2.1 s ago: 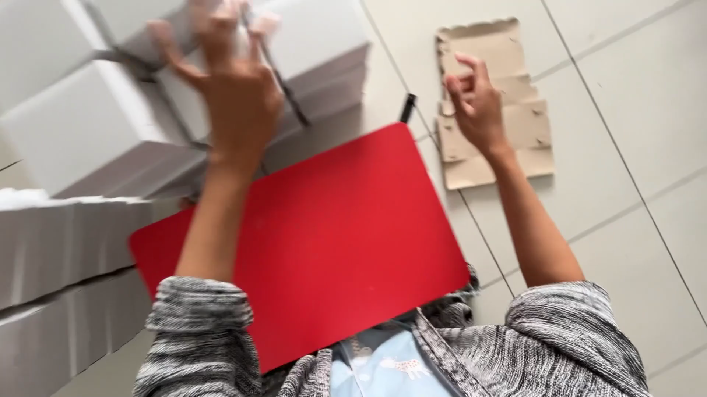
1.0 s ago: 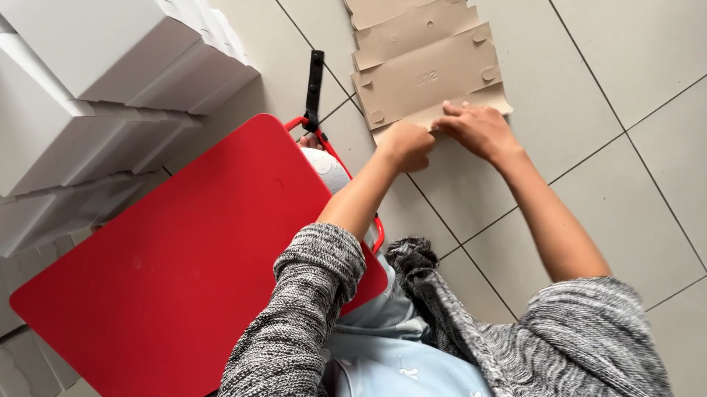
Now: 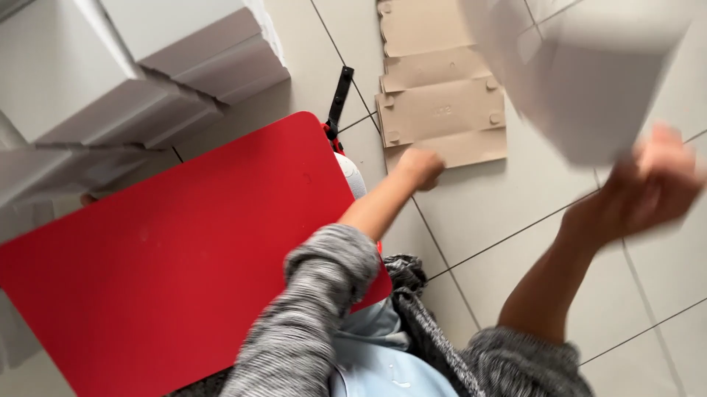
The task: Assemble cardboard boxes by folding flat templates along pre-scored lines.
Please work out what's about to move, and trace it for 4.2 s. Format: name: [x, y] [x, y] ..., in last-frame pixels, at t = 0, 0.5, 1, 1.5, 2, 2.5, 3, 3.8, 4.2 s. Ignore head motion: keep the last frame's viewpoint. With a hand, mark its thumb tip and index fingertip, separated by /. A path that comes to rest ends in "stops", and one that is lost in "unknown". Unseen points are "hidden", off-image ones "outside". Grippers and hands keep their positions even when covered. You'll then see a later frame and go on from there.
cardboard box template, brown inside and white outside: [585, 72] [286, 204] [128, 324] [155, 295] [167, 298] [136, 352] [189, 300] [204, 295] [208, 292]
left hand: [429, 174]/[430, 176] [352, 175]/[367, 183] [156, 281]/[159, 291] [146, 288]/[81, 277] [236, 355]/[210, 326] [183, 367]/[160, 353] [207, 282]/[178, 252] [223, 263]/[193, 232] [230, 260]/[202, 227]
right hand: [635, 143]/[640, 179] [368, 353]/[397, 319] [203, 370]/[233, 353] [218, 324]/[224, 313] [273, 348]/[245, 331] [283, 318]/[275, 312] [247, 282]/[230, 250] [218, 258]/[196, 234] [228, 247]/[208, 222]

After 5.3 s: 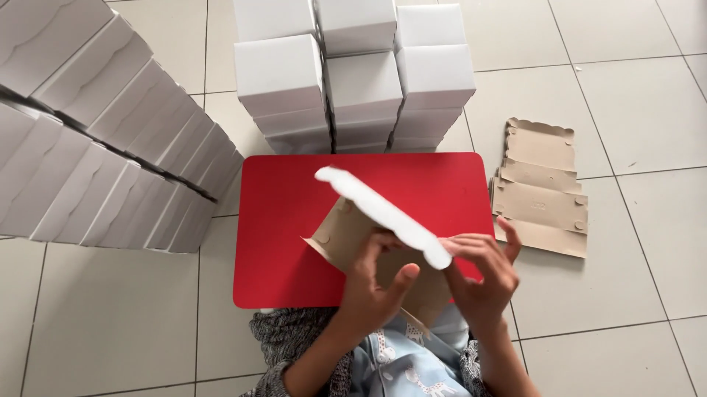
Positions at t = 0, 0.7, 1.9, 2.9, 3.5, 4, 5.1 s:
cardboard box template, brown inside and white outside: [381, 243] [350, 248] [365, 243] [357, 236] [356, 239] [359, 232] [368, 248]
left hand: [415, 266]/[406, 246] [404, 265]/[410, 264] [388, 274]/[390, 276] [388, 281]/[381, 267] [396, 290]/[395, 263] [391, 291]/[384, 258] [388, 296]/[413, 295]
right hand: [439, 247]/[444, 253] [420, 269]/[427, 279] [452, 231]/[461, 197] [402, 270]/[401, 267] [396, 263]/[400, 266] [402, 259]/[402, 261] [411, 295]/[402, 295]

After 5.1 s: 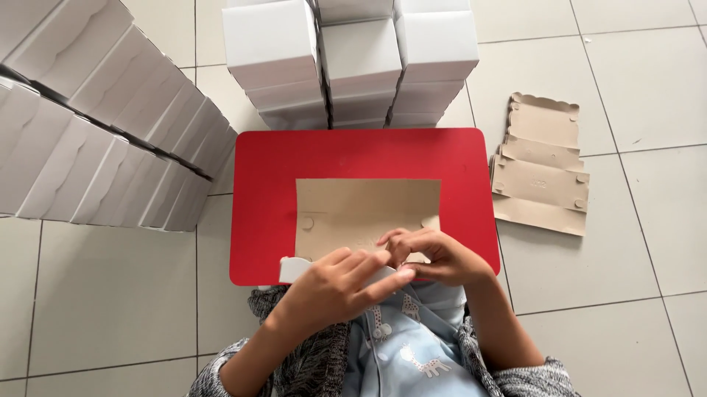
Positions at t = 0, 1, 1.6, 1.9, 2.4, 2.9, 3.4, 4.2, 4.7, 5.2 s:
cardboard box template, brown inside and white outside: [365, 226] [347, 195] [346, 191] [340, 205] [321, 207] [332, 188] [332, 188] [326, 196] stops
left hand: [385, 274]/[410, 273] [370, 249]/[375, 230] [369, 244]/[377, 228] [391, 255]/[379, 213] [376, 238]/[374, 246] [369, 224]/[361, 227] [355, 214]/[349, 209] [358, 239]/[360, 236] [350, 243]/[361, 232] [363, 245]/[365, 239]
right hand: [408, 273]/[399, 273] [422, 182]/[445, 165] [428, 156]/[425, 179] [398, 212]/[407, 227] [365, 251]/[372, 249] [356, 250]/[395, 198] [402, 225]/[396, 201] [375, 244]/[375, 243] stops

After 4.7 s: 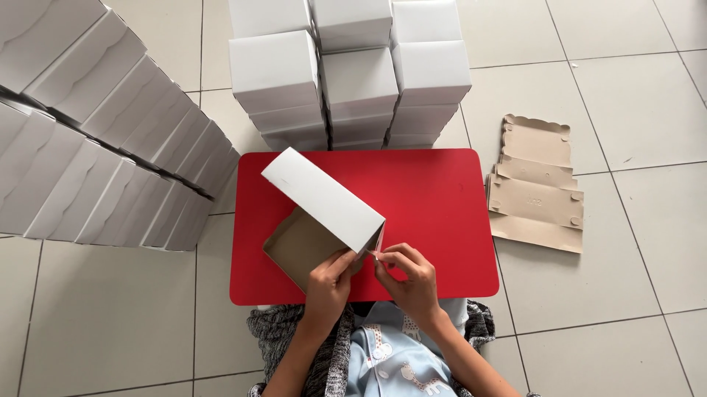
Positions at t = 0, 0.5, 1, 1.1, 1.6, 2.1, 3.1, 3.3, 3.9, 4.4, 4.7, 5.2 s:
cardboard box template, brown inside and white outside: [323, 218] [325, 219] [340, 211] [342, 211] [336, 213] [329, 220] [330, 215] [326, 216] [329, 219] [380, 246] [370, 243] [375, 239]
left hand: [349, 261]/[360, 250] [363, 263]/[364, 256] [369, 267]/[374, 240] [374, 260]/[377, 244] [369, 247]/[369, 244] [366, 250]/[370, 247] [371, 268]/[371, 256] [373, 254]/[365, 247] [367, 265]/[368, 250] [350, 265]/[384, 261] [365, 277]/[380, 268] [392, 251]/[396, 245]
right hand: [378, 261]/[375, 259] [374, 261]/[375, 260] [377, 253]/[388, 251] [377, 251]/[390, 250] [387, 254]/[387, 253] [385, 256]/[382, 255] [370, 265]/[379, 262] [368, 263]/[375, 258] [373, 269]/[395, 247] [428, 296]/[408, 214] [426, 288]/[419, 209] [413, 241]/[416, 207]

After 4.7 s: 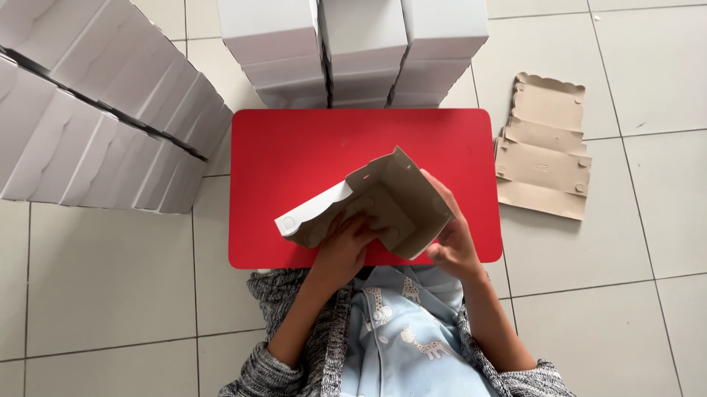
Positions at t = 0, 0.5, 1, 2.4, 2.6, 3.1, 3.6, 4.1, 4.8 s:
cardboard box template, brown inside and white outside: [373, 207] [379, 204] [378, 205] [364, 217] [365, 215] [363, 215] [359, 217] [358, 221] [358, 187]
left hand: [367, 241]/[382, 233] [397, 216]/[400, 210] [367, 184]/[383, 187] [373, 202]/[378, 202] [376, 203]/[382, 203] [374, 219]/[377, 213] [378, 234]/[385, 211] [404, 237]/[406, 229] [396, 192]/[391, 174]
right hand: [433, 254]/[427, 172] [420, 206]/[425, 170] [429, 190]/[420, 169] [389, 201]/[390, 199] [390, 197]/[388, 197] [385, 205]/[384, 202] [380, 215]/[369, 204] [375, 226]/[370, 202] [402, 191]/[407, 190]

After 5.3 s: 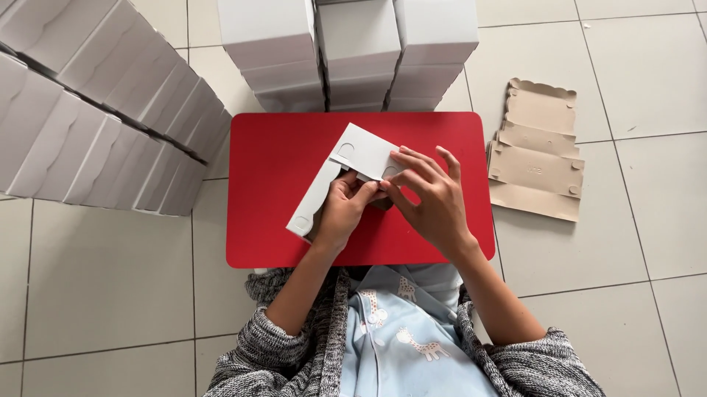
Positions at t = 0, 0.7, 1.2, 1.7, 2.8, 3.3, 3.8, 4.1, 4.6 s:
cardboard box template, brown inside and white outside: [348, 176] [378, 187] [390, 215] [369, 198] [377, 147] [378, 9] [351, 23] stops
left hand: [381, 182]/[383, 172] [256, 208]/[239, 165] [363, 213]/[352, 168] [346, 198]/[339, 158] [375, 189]/[338, 139] [351, 36]/outside [349, 57]/[348, 15] [413, 94]/[435, 80] [503, 168]/[511, 164]
right hand: [383, 184]/[390, 186] [437, 156]/[439, 149] [383, 187]/[391, 160] [385, 247]/[373, 214] [415, 147]/[422, 135] [426, 5]/[422, 20] [409, 26]/[420, 21] [496, 98]/[512, 92] [507, 214]/[515, 191]

